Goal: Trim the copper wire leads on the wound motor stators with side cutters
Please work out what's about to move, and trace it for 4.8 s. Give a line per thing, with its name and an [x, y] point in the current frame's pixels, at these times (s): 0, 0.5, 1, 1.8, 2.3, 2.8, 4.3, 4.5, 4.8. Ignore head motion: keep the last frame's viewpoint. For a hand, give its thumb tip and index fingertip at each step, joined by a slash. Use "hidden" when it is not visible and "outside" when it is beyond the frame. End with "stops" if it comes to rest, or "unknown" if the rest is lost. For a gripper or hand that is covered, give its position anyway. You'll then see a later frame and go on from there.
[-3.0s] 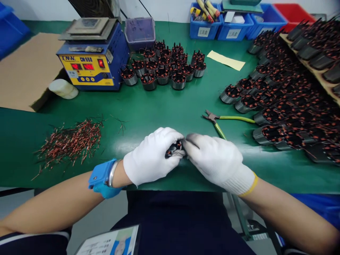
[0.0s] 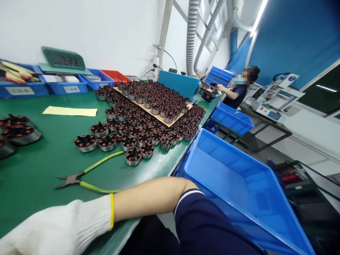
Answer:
green-handled side cutters: [82, 180] [82, 180] [82, 180] [82, 180] [68, 203] outside [113, 126] [102, 128] [25, 187]
copper-wound motor stator: hidden hidden outside outside outside outside [99, 173] [106, 158] [106, 158]

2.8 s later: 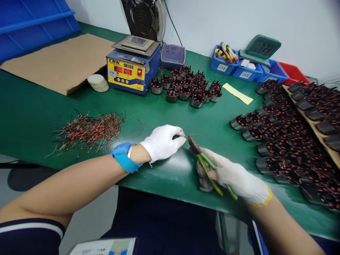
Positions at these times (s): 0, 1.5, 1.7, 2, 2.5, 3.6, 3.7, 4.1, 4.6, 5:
green-handled side cutters: [203, 159] [337, 133] outside [262, 134] [233, 137] [229, 139] stops
copper-wound motor stator: [176, 137] [245, 150] [254, 144] stops
copper-wound motor stator: [197, 100] [197, 100] [197, 100] [197, 100] [197, 101] [191, 143] stops
left hand: [185, 138]/[182, 144] [248, 162]/[242, 145] [253, 164]/[247, 132] [203, 145]/[190, 119] [201, 107]/[198, 100] [195, 155]/[194, 118] [195, 154]/[194, 119] [198, 154]/[198, 127] [192, 147]/[200, 121] [190, 147]/[200, 118]
right hand: [210, 177]/[194, 152] [329, 131]/[324, 115] [322, 130]/[322, 114] [242, 144]/[247, 124] [227, 147]/[231, 136] [209, 136]/[208, 134] [199, 137]/[200, 133] [196, 139]/[193, 138] [193, 142]/[196, 139] [193, 139]/[194, 136]

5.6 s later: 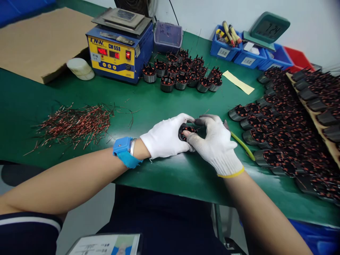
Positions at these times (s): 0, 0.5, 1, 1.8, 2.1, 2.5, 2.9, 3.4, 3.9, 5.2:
copper-wound motor stator: [186, 132] [185, 133] [182, 134] [182, 137] [181, 137] [181, 132] [185, 139] [188, 144] [192, 143] [190, 146]
left hand: [191, 145]/[194, 121] [191, 144]/[187, 127] [186, 147]/[183, 129] [186, 150]/[185, 131] [184, 147]/[185, 132] [189, 142]/[187, 131] [177, 121]/[178, 108] [193, 150]/[193, 140] [191, 147]/[190, 143] [185, 150]/[192, 148]
right hand: [187, 132]/[194, 123] [200, 142]/[200, 145] [200, 135]/[203, 121] [206, 132]/[210, 122] [189, 147]/[188, 133] [193, 147]/[195, 152] [194, 148]/[197, 155] [199, 149]/[205, 157] [199, 136]/[200, 140] [189, 153]/[193, 159]

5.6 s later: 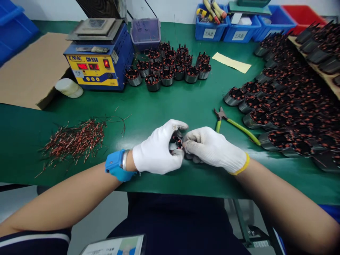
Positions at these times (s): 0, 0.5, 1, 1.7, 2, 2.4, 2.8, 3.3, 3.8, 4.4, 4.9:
green-handled side cutters: [224, 120] [224, 120] [224, 120] [224, 120] [224, 120] [224, 120] [224, 120] [222, 136] [186, 157] [187, 148] [215, 143]
copper-wound motor stator: [177, 142] [182, 129] [185, 139] [185, 146] [177, 138] [174, 138] [169, 136] [168, 129] [168, 130] [165, 131] [162, 135]
left hand: [180, 149]/[186, 128] [185, 141]/[186, 126] [174, 119]/[189, 144] [192, 155]/[191, 131] [187, 147]/[180, 124] [178, 149]/[176, 132] [174, 140]/[172, 133] [172, 132]/[171, 135] [174, 129]/[172, 133] [177, 139]/[170, 127] [173, 147]/[167, 127]
right hand: [186, 145]/[190, 153] [196, 137]/[198, 145] [199, 141]/[205, 152] [198, 145]/[205, 155] [198, 136]/[198, 131] [211, 137]/[212, 140] [208, 146]/[224, 120] [230, 146]/[230, 126] [194, 172]/[184, 154] [191, 159]/[188, 153] [204, 155]/[201, 146]

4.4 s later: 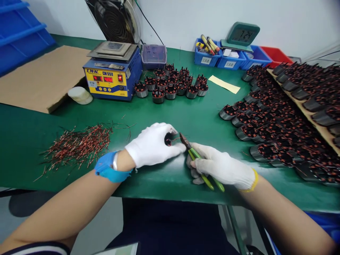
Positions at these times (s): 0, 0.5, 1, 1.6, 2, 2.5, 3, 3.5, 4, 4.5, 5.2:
green-handled side cutters: [193, 154] [220, 150] [315, 116] [294, 116] [225, 129] [229, 139] stops
copper-wound motor stator: [169, 139] [166, 143] [200, 117] [230, 95] stops
copper-wound motor stator: [158, 96] [158, 96] [158, 96] [158, 96] [156, 96] [186, 145] [180, 144] [182, 146] [184, 148] [183, 150] [180, 146]
left hand: [181, 146]/[174, 136] [177, 154]/[171, 136] unknown
right hand: [194, 165]/[191, 160] [205, 161]/[203, 153] [277, 119]/[283, 107] [260, 124]/[261, 108] [220, 140]/[220, 128] [198, 159]/[197, 138] [186, 159]/[187, 140] [184, 154]/[183, 133] [189, 139]/[190, 137] [189, 144]/[188, 141] [195, 142]/[192, 134]

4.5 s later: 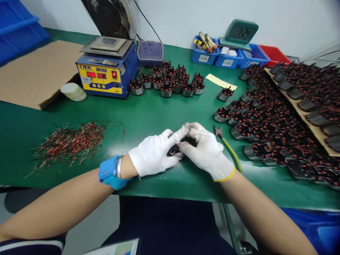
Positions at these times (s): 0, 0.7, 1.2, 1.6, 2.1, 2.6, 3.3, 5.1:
copper-wound motor stator: [175, 149] [172, 145] [174, 147] [172, 146] [171, 145] [173, 149] [176, 150] [182, 142]
left hand: [178, 155]/[187, 126] [182, 155]/[180, 134] [179, 157]/[173, 113] [177, 156]/[177, 116] [177, 159]/[179, 128] [180, 153]/[181, 144] [177, 153]/[179, 150] [177, 146]/[179, 134]
right hand: [182, 143]/[181, 140] [188, 141]/[185, 133] [180, 142]/[176, 126] [199, 143]/[196, 134] [183, 151]/[181, 151] [193, 151]/[197, 157] [186, 153]/[181, 150] [190, 149]/[191, 157]

